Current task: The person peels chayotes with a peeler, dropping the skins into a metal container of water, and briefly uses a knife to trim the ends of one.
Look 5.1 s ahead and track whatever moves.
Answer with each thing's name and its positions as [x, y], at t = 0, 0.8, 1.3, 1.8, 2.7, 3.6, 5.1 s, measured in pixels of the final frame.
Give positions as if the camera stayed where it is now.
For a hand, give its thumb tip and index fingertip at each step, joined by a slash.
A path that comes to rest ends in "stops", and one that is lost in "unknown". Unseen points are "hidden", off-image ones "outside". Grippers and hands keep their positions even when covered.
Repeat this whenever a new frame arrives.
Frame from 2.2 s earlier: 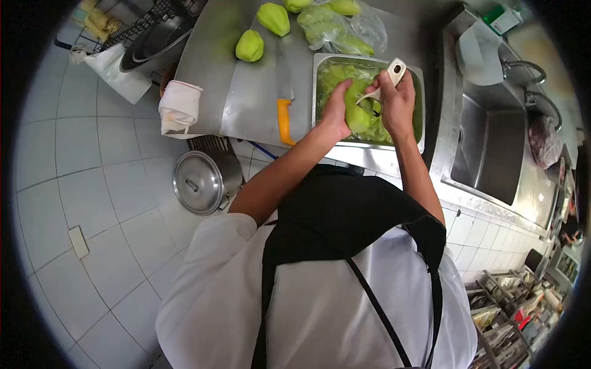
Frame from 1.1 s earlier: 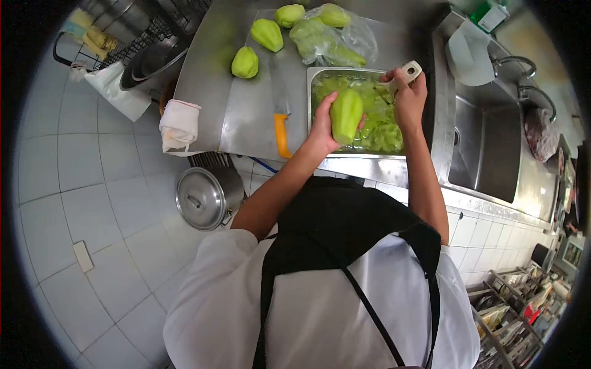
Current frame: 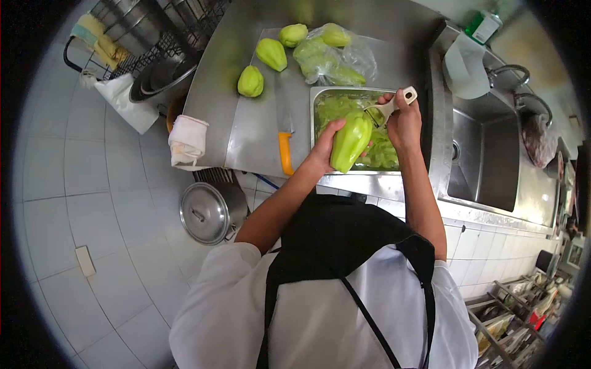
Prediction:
white Y-shaped peeler: [391, 106] [381, 122] [400, 110] [400, 122] [382, 114] [395, 98] [401, 110]
left hand: [341, 118]/[363, 123] [344, 108]/[364, 112] [333, 114]/[361, 121] [329, 114]/[357, 118] [360, 158]/[362, 131] [339, 130]/[353, 121] [331, 117]/[354, 118]
right hand: [401, 91]/[397, 93] [392, 103]/[389, 104] [399, 101]/[401, 102] [414, 105]/[408, 105] [390, 96]/[386, 98] [405, 79]/[401, 83] [415, 89]/[409, 91]

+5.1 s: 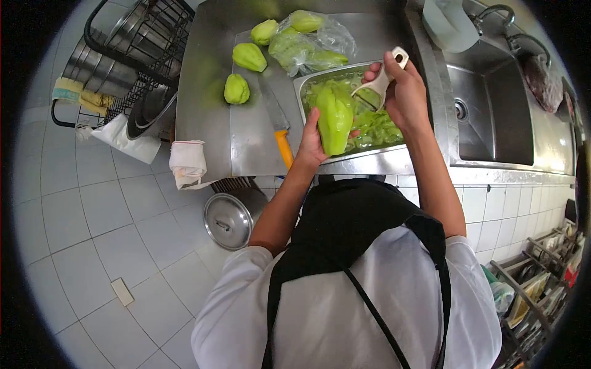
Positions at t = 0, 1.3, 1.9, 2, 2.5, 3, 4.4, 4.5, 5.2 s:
peeled green chayote: [334, 118] [351, 129] [341, 129] [340, 130] [337, 128] [313, 121] [243, 27] [243, 29] [241, 48]
white Y-shaped peeler: [380, 82] [367, 90] [359, 88] [357, 89] [379, 82] [382, 84] [389, 115] [387, 108] [384, 102]
left hand: [312, 108]/[339, 101] [357, 125]/[358, 107] [347, 124]/[351, 108] [345, 125]/[350, 110] [328, 110]/[335, 107] [291, 103]/[302, 99] [251, 28]/[229, 21] [251, 29]/[232, 19] [249, 24]/[242, 23]
right hand: [389, 55]/[384, 59] [369, 65]/[366, 69] [361, 62]/[360, 67] [357, 62]/[357, 67] [371, 69]/[374, 72] [378, 71]/[379, 73] [387, 103]/[390, 98] [385, 100]/[389, 93] [278, 156]/[283, 135]

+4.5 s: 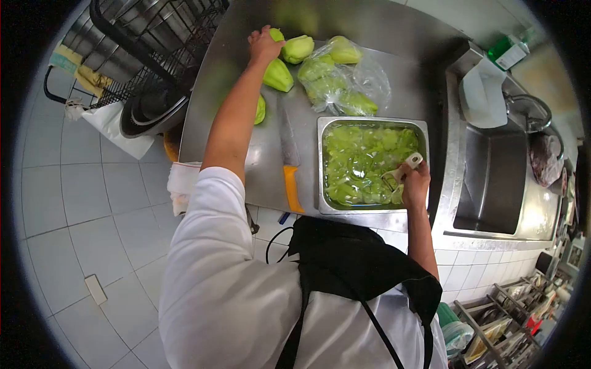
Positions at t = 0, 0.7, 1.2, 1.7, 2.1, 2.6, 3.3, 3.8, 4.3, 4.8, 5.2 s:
peeled green chayote: [274, 38] [266, 58] stops
orange-handled knife: [288, 161] [290, 157] [329, 172] [414, 185] [433, 188] [447, 194] [468, 228] [463, 237] [462, 240] [461, 241] [458, 235]
ridged green chayote: hidden hidden hidden [327, 63] [325, 63] [333, 46] [431, 203] [441, 221] [439, 224] stops
left hand: [285, 42]/[267, 24] [296, 46]/[287, 40] [332, 64]/[335, 59] [331, 75]/[322, 54] [331, 76]/[322, 54] [327, 36]/[324, 27] [433, 190]/[427, 184] [447, 212]/[439, 207] [446, 228]/[432, 212] [445, 227]/[432, 212] [441, 227]/[430, 212]
right hand: [405, 165]/[409, 158] [284, 194]/[294, 173] [339, 225]/[346, 194] [400, 232]/[415, 204] [413, 229]/[429, 206] [425, 227]/[442, 214] [458, 249]/[465, 243] [453, 261]/[456, 261] [452, 268]/[455, 268] [450, 270]/[452, 268] [447, 261]/[449, 260]

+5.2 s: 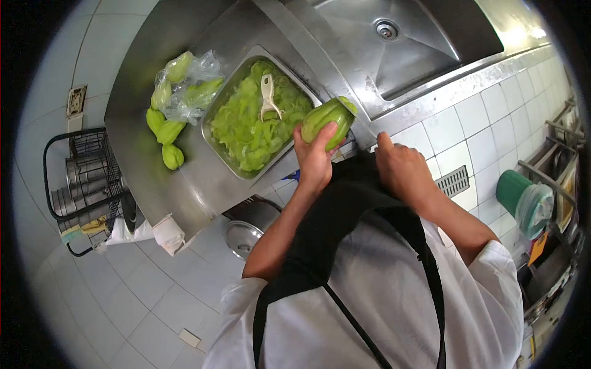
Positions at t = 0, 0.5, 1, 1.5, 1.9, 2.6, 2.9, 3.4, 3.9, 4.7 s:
white Y-shaped peeler: [269, 97] [269, 97] [269, 97] [269, 97] [269, 97] [269, 97] [269, 97] [269, 97] [269, 97] [248, 73]
orange-handled knife: [358, 115] [342, 101] [252, 117] [220, 137] [229, 124] [223, 132] [236, 122] [202, 162] [205, 166] [205, 166]
ridged green chayote: [328, 123] [327, 122] [265, 145] [249, 157] [240, 158] [223, 143] [226, 153] [185, 203] [190, 199] [242, 118]
left hand: [329, 125]/[315, 117] [329, 128]/[313, 118] [264, 159]/[244, 150] [230, 176]/[235, 160] [240, 177]/[217, 165] [199, 165]/[209, 148] [200, 180]/[212, 157] [169, 227]/[172, 209] [174, 217]/[171, 205] [244, 120]/[226, 104]
right hand: [384, 153]/[388, 150] [364, 131]/[369, 125] [291, 143]/[295, 137] [267, 156]/[267, 150] [258, 159]/[260, 147] [242, 167]/[245, 163] [246, 161]/[251, 153] [205, 194]/[204, 177] [215, 168]/[207, 159] [242, 73]/[251, 56]

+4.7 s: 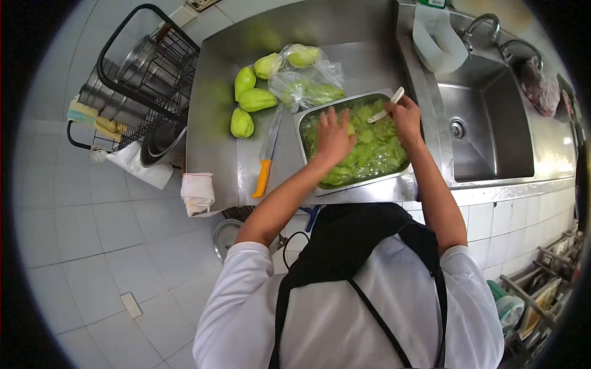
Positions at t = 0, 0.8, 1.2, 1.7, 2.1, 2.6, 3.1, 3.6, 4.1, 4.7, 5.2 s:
white Y-shaped peeler: [388, 106] [392, 114] [375, 127] [390, 151] [406, 164] [408, 148] [363, 136] [338, 147] [351, 172] [369, 136] [392, 113]
clear plastic bag of chayotes: [307, 78] [307, 78] [307, 78] [312, 79] [322, 76] [248, 74] [172, 272] [201, 231] [202, 155] [167, 166] hidden
left hand: [357, 137]/[347, 115] [346, 150]/[323, 124] [295, 87]/[300, 59] [313, 65]/[318, 63] [306, 57]/[306, 57] [177, 65]/[183, 62] [130, 271]/[129, 266] [178, 235]/[177, 234] [192, 167]/[193, 164] [152, 216]/[155, 212] [351, 148]/[339, 120]
right hand: [386, 103]/[393, 95] [385, 111]/[394, 106] [370, 134]/[380, 119] [383, 154]/[393, 140] [399, 163]/[405, 151] [404, 146]/[406, 133] [358, 126]/[359, 118] [333, 137]/[339, 127] [347, 163]/[354, 153] [365, 130]/[374, 126] [387, 110]/[395, 106]

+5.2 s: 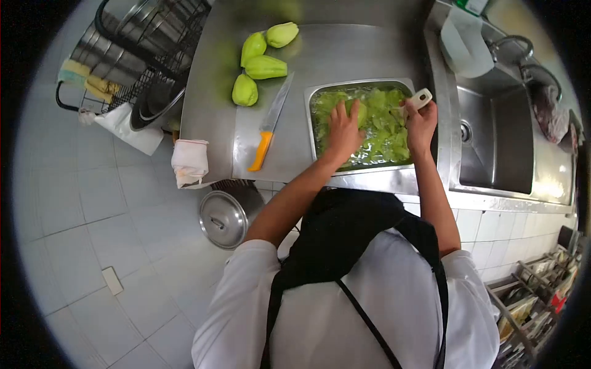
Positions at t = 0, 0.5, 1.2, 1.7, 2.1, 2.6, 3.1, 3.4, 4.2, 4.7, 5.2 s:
white Y-shaped peeler: [413, 104] [410, 113] [379, 120] [367, 116] [366, 116] [379, 97] [394, 88] [400, 103] [369, 118] [370, 121] [376, 122]
ridged green chayote: [356, 114] [352, 114] [351, 123] [350, 129] [351, 131] [356, 138] [346, 124] [346, 126] [354, 132] stops
left hand: [363, 132]/[356, 101] [358, 102]/[352, 97] [339, 107]/[357, 109] [335, 109]/[356, 111] [339, 112]/[357, 112] [346, 124]/[360, 124] [329, 113]/[347, 111] [332, 111]/[351, 116] [338, 113]/[355, 114] [342, 119]/[359, 118] [347, 119]/[359, 120]
right hand: [409, 100]/[417, 98] [413, 104]/[416, 98] [386, 108]/[384, 107] [370, 104]/[371, 102] [367, 103]/[369, 101] [377, 90]/[384, 86] [386, 92]/[397, 81] [396, 98]/[401, 94] [375, 101]/[374, 101] [374, 101]/[373, 101] [382, 104]/[381, 105]

